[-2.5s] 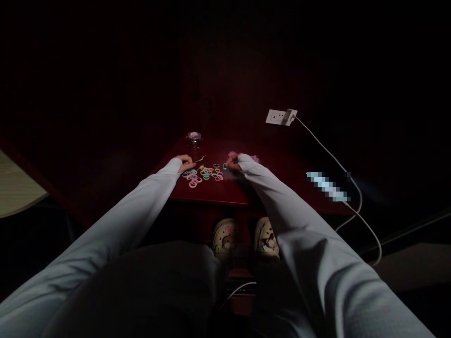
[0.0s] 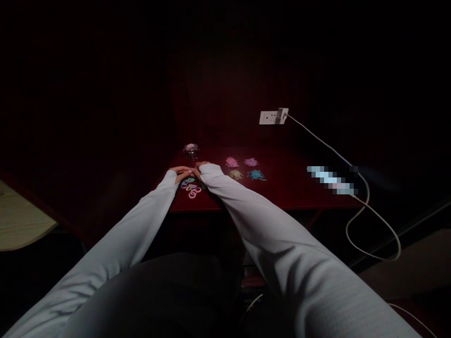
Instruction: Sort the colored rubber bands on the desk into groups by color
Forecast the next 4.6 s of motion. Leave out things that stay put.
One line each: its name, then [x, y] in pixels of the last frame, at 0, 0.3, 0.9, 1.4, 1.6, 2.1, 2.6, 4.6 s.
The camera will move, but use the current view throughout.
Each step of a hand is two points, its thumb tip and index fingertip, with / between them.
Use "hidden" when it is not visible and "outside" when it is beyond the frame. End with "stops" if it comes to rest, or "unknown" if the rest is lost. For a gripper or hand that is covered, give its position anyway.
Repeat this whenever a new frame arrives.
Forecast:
pink hair tie: [216, 185] [216, 185] [216, 185] [216, 185] [216, 185] [215, 185] [202, 181] [236, 183]
right hand: [191, 169]/[195, 170] [210, 162]/[212, 165] [231, 167]/[231, 167] [231, 177]/[225, 174] [224, 179]/[220, 175] [215, 183]/[213, 183] [200, 180]/[201, 182] [233, 185]/[235, 182]

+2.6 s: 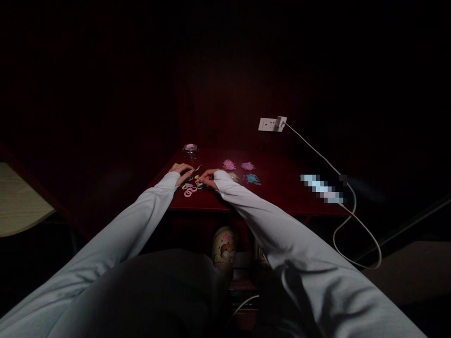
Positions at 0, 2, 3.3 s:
pink hair tie: [200, 181] [232, 186] hidden
right hand: [199, 180]/[199, 182] [230, 187]/[232, 184] [194, 190]/[195, 188]

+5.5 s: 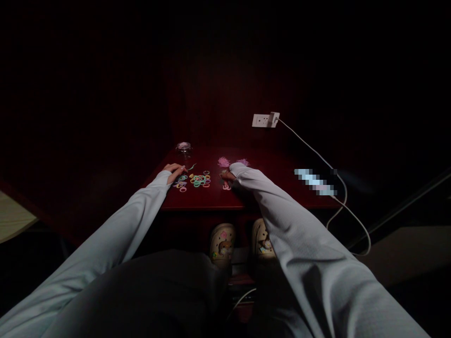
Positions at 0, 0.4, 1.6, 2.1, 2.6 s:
pink hair tie: hidden hidden [203, 180] [225, 187] hidden
right hand: [222, 175]/[228, 184] [207, 176]/[208, 179] [201, 180]/[204, 181] [223, 187]/[227, 185] [213, 175]/[216, 179]

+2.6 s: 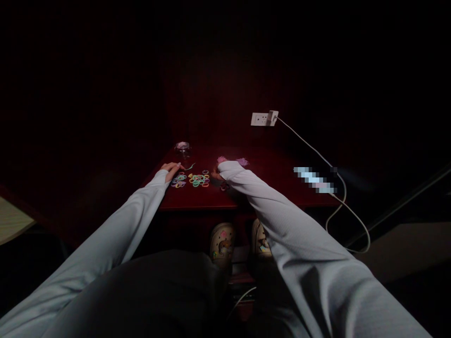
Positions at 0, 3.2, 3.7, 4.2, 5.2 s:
green hair tie: hidden hidden hidden [200, 183] [253, 180]
left hand: [179, 163]/[185, 170] [177, 157]/[187, 167] [187, 163]/[195, 173] unknown
right hand: [212, 175]/[215, 178] [214, 173]/[214, 174] [205, 174]/[202, 173] [205, 178]/[201, 176] [255, 180]/[254, 180]

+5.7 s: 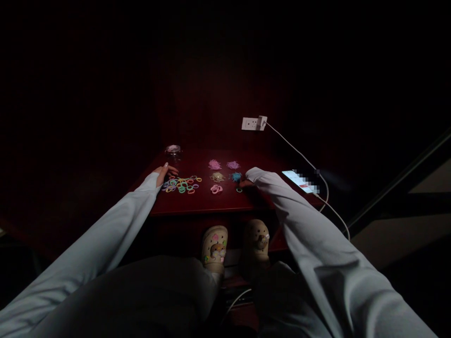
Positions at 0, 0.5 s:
right hand: [237, 187]/[243, 187] [182, 189]/[178, 184]

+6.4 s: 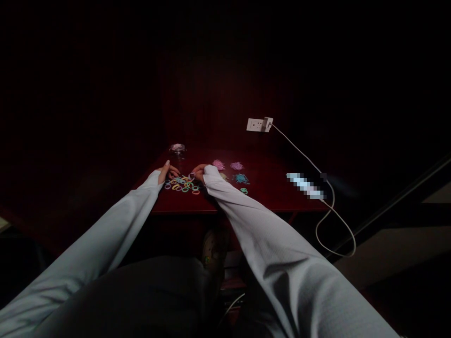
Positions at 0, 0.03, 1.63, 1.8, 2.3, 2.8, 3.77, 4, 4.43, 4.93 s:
green hair tie: hidden hidden hidden hidden hidden hidden [194, 184] [214, 180] [249, 189] hidden
right hand: [196, 175]/[190, 175] [195, 175]/[190, 176] [209, 178]/[208, 179] [236, 176]/[233, 176] [250, 186]/[249, 185] unknown

